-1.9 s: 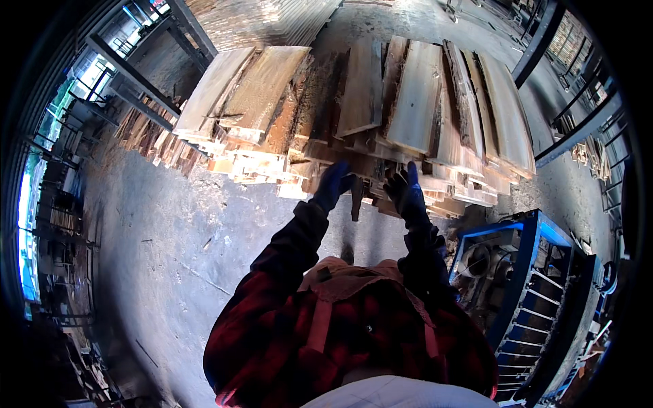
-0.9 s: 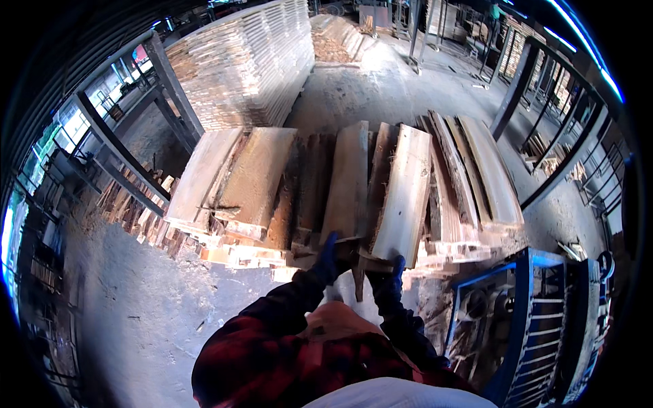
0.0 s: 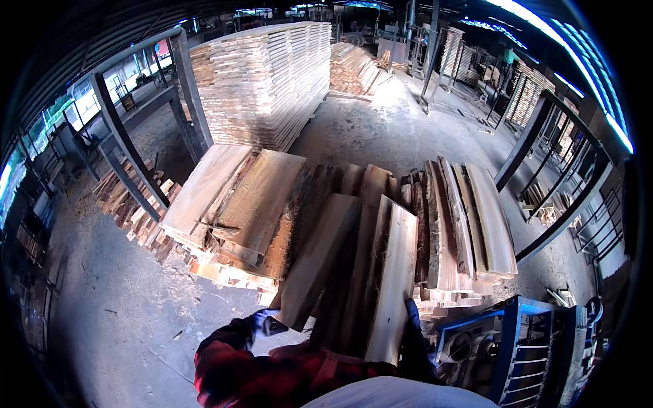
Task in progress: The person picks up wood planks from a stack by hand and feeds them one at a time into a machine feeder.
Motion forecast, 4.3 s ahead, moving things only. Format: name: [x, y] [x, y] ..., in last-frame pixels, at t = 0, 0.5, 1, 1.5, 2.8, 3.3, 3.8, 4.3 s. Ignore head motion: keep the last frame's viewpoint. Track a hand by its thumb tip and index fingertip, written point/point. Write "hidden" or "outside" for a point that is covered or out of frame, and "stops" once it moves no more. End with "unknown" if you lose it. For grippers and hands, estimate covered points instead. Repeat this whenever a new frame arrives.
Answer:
bundle of wood planks: [359, 270] [354, 278] [364, 281] [369, 278] [591, 348] [590, 349] [587, 340] [587, 340]
pale wood plank: [394, 280] [394, 288] [395, 281] [389, 280] hidden hidden [538, 391] [541, 369]
left hand: [280, 309]/[289, 319] [267, 307]/[274, 298] [319, 284]/[327, 289] [324, 279]/[336, 277] [601, 319]/[596, 323] [566, 372]/[573, 363] [519, 377]/[522, 368] [526, 357]/[529, 351]

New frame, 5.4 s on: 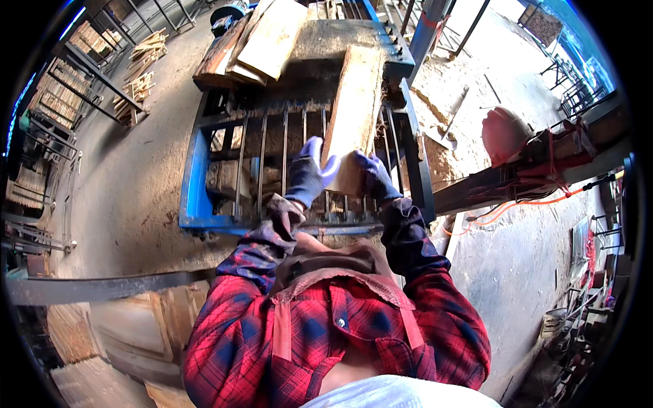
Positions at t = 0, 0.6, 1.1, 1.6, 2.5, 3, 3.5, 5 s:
pale wood plank: [353, 117] [273, 146] [275, 117] hidden hidden hidden hidden hidden
reddish bark-covered plank: [273, 37] [273, 37] [268, 22] [309, 56] [274, 137] [273, 100] hidden hidden
pale wood plank: hidden hidden hidden [263, 43] [263, 43] [263, 34] [313, 111] hidden
bark-edged wood plank: hidden hidden hidden hidden hidden hidden [244, 43] [294, 83]
left hand: [338, 158]/[322, 142] [259, 183]/[259, 183] [279, 86]/[280, 66] [283, 109]/[277, 106] [260, 195]/[252, 189] [268, 83]/[271, 66] [303, 168]/[284, 149] [306, 153]/[301, 133]
right hand: [360, 154]/[354, 156] [277, 219]/[282, 184] [283, 162]/[287, 138] [350, 103]/[334, 107] [284, 216]/[285, 188] [289, 156]/[290, 132] [311, 161]/[305, 165] [302, 116]/[293, 122]

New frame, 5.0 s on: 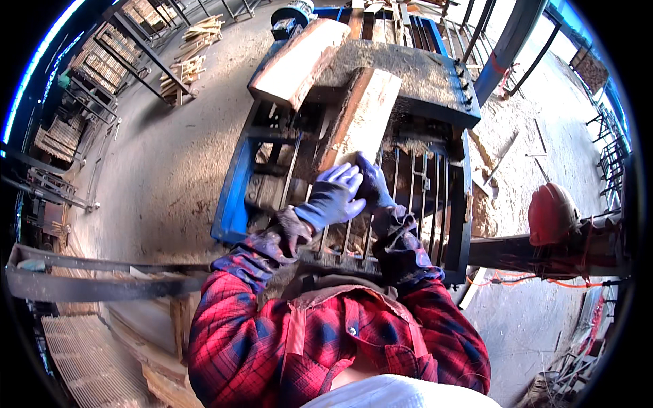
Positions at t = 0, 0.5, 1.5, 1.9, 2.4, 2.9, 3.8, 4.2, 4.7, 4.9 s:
bark-edged wood plank: [360, 122] [327, 186] [342, 117] hidden hidden hidden hidden hidden hidden hidden
wide bark-edged plank: [299, 61] [299, 61] [307, 59] [344, 151] [322, 189] [327, 152] hidden hidden hidden hidden
narrow pale wood plank: hidden hidden hidden [300, 65] [300, 65] [300, 65] [329, 206] [325, 176] [320, 172] [332, 166]
left hand: [357, 197]/[356, 175] [306, 200]/[298, 192] [283, 76]/[277, 78] [312, 199]/[316, 197] [293, 214]/[293, 210] [296, 122]/[296, 125] [303, 232]/[298, 224] [306, 204]/[300, 210] [299, 227]/[291, 223] [293, 310]/[294, 312]
right hand: [360, 155]/[349, 159] [320, 234]/[339, 202] [340, 130]/[339, 128] [358, 200]/[358, 193] [318, 262]/[333, 226] [328, 203]/[338, 170] [327, 237]/[325, 228] [317, 247]/[324, 217] [302, 224]/[294, 201] [292, 316]/[278, 308]

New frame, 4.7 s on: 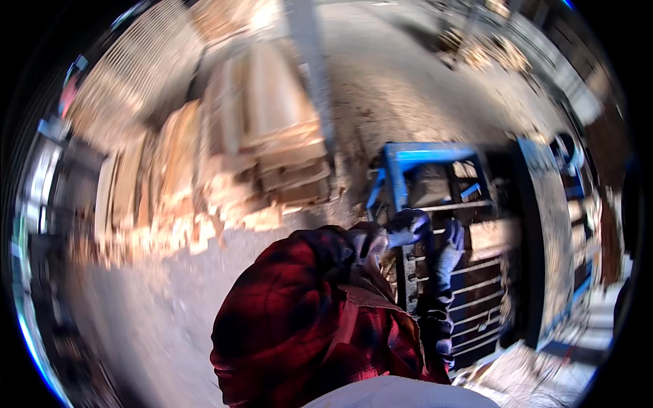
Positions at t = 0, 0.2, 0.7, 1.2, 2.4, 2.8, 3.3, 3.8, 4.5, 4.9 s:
bundle of wood planks: [230, 107] [230, 107] [230, 107] [238, 127] [235, 134] [241, 128] [233, 131] [229, 178] [246, 201] [230, 206]
bark-edged wood plank: hidden hidden hidden [241, 106] [240, 108] [245, 108] [240, 112] [236, 158] [262, 186] [240, 197]
left hand: [425, 230]/[426, 222] [337, 247]/[334, 248] [235, 250]/[242, 244] [228, 195]/[231, 185] [214, 201]/[219, 198] [218, 187]/[223, 182] [218, 195]/[226, 192] [210, 235]/[219, 231] [211, 215]/[222, 212] [199, 229]/[208, 224]
right hand: [430, 233]/[449, 219] [338, 252]/[342, 236] [271, 200]/[272, 187] [270, 169]/[275, 146] [269, 175]/[275, 153] [275, 157]/[271, 160] [253, 160]/[254, 156] [255, 220]/[256, 215] [274, 191]/[262, 196] [251, 206]/[242, 209]

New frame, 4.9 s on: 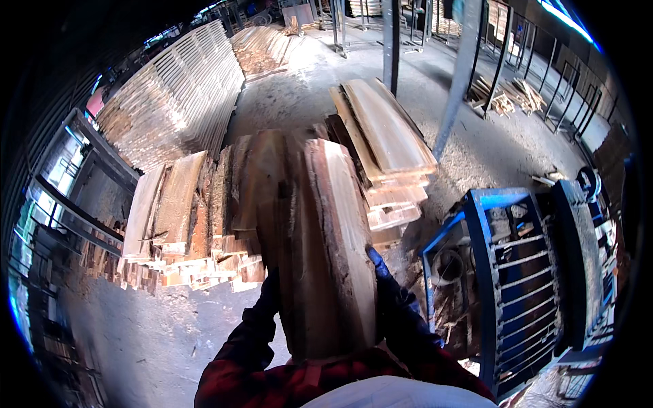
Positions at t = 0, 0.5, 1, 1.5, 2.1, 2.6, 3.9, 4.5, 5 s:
bundle of wood planks: [321, 245] [378, 279] [528, 232] [598, 230] [589, 231] stops
bark-edged wood plank: [343, 235] [402, 275] [541, 238] [602, 245] [585, 309] [519, 305] [560, 257] hidden hidden
narrow pale wood plank: hidden hidden hidden hidden [593, 275] [593, 275] [563, 314] [527, 278] [546, 263]
left hand: [278, 268]/[287, 263] [323, 280]/[334, 269] [498, 196]/[504, 201] [604, 216]/[601, 210] [562, 308]/[573, 291] [488, 294]/[489, 287] [539, 305]/[536, 300] [494, 267]/[495, 258] [507, 264]/[510, 250]
right hand: [369, 244]/[350, 247] [443, 298]/[423, 288] [557, 271]/[544, 255] [594, 245]/[598, 256] [565, 323]/[565, 322] [492, 321]/[494, 320] [536, 336]/[538, 328] [478, 301]/[504, 295] [496, 283]/[508, 275]

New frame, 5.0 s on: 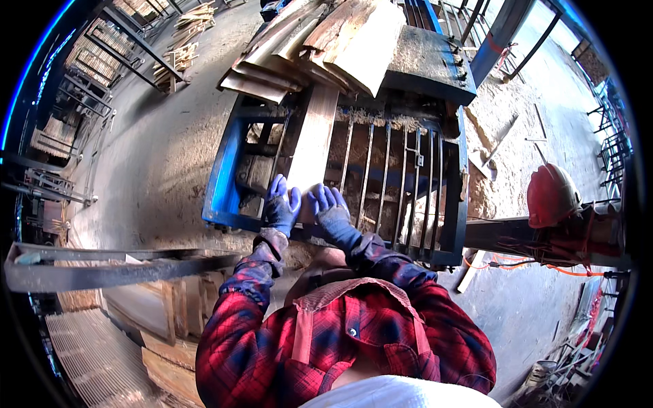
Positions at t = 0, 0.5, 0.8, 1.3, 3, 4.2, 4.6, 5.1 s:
narrow pale wood plank: [313, 145] [319, 115] [320, 103] hidden hidden hidden hidden hidden
wide pale wood plank: [367, 49] [380, 59] [396, 165] [311, 163] hidden hidden hidden hidden
wide rough wood plank: hidden [351, 38] [351, 38] [351, 38] [394, 167] [325, 133] [323, 100] hidden
bark-edged wood plank: hidden hidden hidden hidden [352, 40] [355, 37] [382, 109] [334, 196]
left hand: [297, 191]/[284, 180] [314, 122]/[311, 120] [358, 192]/[349, 177] [282, 184]/[279, 177] [353, 198]/[343, 183] [303, 130]/[294, 126] [341, 142]/[342, 143] [301, 224]/[296, 213]
right hand: [312, 215]/[311, 194] [389, 103]/[385, 105] [379, 234]/[380, 224] [307, 238]/[324, 197] [379, 245]/[376, 236] [372, 87]/[365, 93] [383, 170]/[380, 177] [343, 257]/[346, 262]

